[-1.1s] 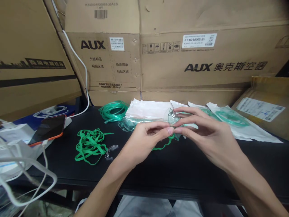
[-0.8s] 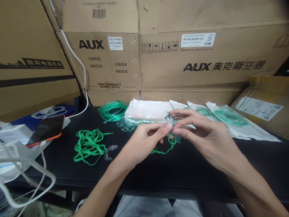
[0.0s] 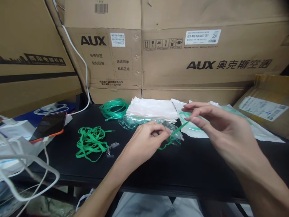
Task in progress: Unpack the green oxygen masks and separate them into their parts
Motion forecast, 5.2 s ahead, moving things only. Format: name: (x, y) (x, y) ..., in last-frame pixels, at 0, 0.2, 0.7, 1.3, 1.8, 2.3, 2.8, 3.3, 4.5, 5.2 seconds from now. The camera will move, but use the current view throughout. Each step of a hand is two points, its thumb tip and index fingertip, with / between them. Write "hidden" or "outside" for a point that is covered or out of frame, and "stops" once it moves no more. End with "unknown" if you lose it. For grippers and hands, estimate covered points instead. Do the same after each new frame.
clear green oxygen mask: (173, 133) (175, 136) (175, 133) (177, 134) (177, 134) (175, 133) (177, 130) (179, 131) (180, 135) (186, 126)
green elastic strap: (174, 133) (178, 131) (151, 142) (153, 140) (153, 139) (160, 147) (167, 144) (165, 145) (163, 129) (165, 131)
left hand: (169, 131)/(172, 139) (171, 132)/(174, 140) (149, 121)/(146, 130) (135, 145)/(129, 149) (139, 140)/(131, 145) (150, 125)/(151, 125) (163, 129)/(166, 125) (166, 129)/(168, 127) (173, 131)/(171, 124) (167, 130)/(168, 125)
right hand: (192, 116)/(193, 122) (195, 115)/(196, 119) (175, 140)/(168, 126) (178, 142)/(173, 128) (176, 143)/(172, 130) (178, 143)/(175, 129) (178, 139)/(180, 124) (175, 141)/(176, 127) (177, 124)/(176, 126) (191, 117)/(188, 119)

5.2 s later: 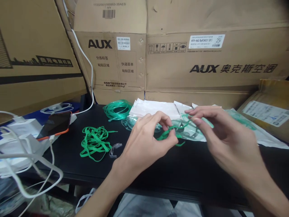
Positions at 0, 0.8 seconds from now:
clear green oxygen mask: (190, 128) (172, 135)
left hand: (170, 132)/(172, 127) (178, 137)/(180, 130)
right hand: (195, 120)/(192, 121) (185, 130)/(183, 133)

